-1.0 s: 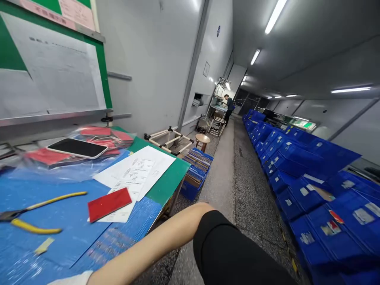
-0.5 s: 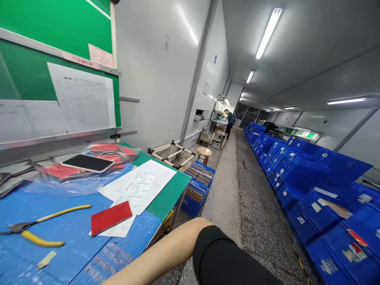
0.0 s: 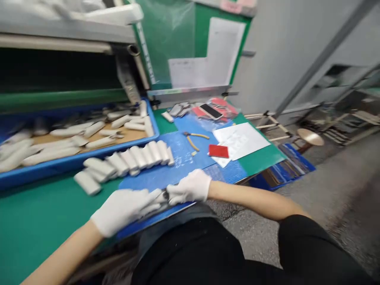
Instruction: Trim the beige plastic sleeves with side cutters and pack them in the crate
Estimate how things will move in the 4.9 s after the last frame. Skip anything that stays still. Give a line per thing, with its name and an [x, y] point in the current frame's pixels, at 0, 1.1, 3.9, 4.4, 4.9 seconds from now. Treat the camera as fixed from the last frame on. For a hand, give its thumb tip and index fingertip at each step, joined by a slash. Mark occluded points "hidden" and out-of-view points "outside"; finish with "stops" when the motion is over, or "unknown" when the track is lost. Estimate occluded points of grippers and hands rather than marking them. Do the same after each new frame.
beige plastic sleeve: [152, 206] [129, 217] hidden hidden hidden
beige plastic sleeve: [177, 196] [197, 189] hidden hidden hidden
left hand: [153, 203]/[154, 193] [137, 217]/[140, 204] outside unknown
right hand: [176, 198]/[173, 187] [191, 197]/[183, 188] outside outside [99, 262]/[115, 242]

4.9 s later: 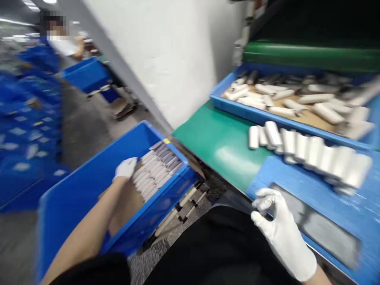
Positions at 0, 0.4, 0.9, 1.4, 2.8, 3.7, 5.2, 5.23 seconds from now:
beige plastic sleeve: [254, 137] [254, 137] [261, 154] [270, 177] [268, 193] [283, 196] [297, 211] [297, 210]
beige plastic sleeve: [358, 170] [358, 170] [365, 179] [374, 190] [376, 275] [347, 237] [370, 257] [368, 255]
left hand: [141, 159]/[140, 160] [242, 142]/[236, 126] unknown
right hand: [250, 207]/[259, 204] [379, 184]/outside unknown

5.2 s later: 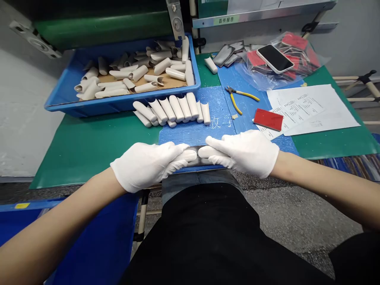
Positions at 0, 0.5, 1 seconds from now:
beige plastic sleeve: [209, 152] [219, 153] [222, 153]
left hand: [179, 165]/[183, 150] [182, 163]/[177, 157] [188, 154]/[182, 150]
right hand: [210, 158]/[208, 140] [219, 160]/[217, 146] [213, 156]/[211, 144]

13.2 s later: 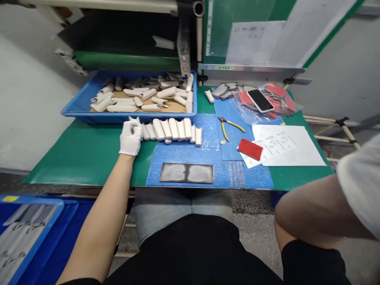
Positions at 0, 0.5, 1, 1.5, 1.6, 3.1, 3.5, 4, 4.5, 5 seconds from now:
beige plastic sleeve: hidden [140, 127] [140, 127] [137, 126] [139, 127] hidden [166, 166] [169, 168] [172, 175] [169, 173]
beige plastic sleeve: [198, 136] [198, 136] [198, 136] [209, 133] [206, 132] hidden hidden [212, 168] [205, 175] [204, 174]

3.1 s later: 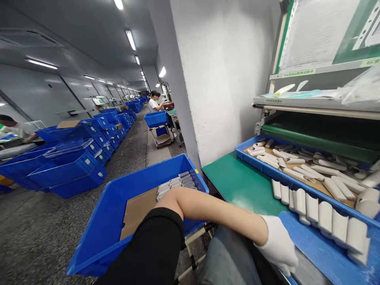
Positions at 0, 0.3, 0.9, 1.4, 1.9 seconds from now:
beige plastic sleeve: hidden [294, 254] [297, 260] [298, 273] [293, 265]
left hand: [300, 280]/[301, 275] [295, 259]/[286, 247] [306, 278]/[296, 256] outside/[306, 271] [309, 282]/[307, 271]

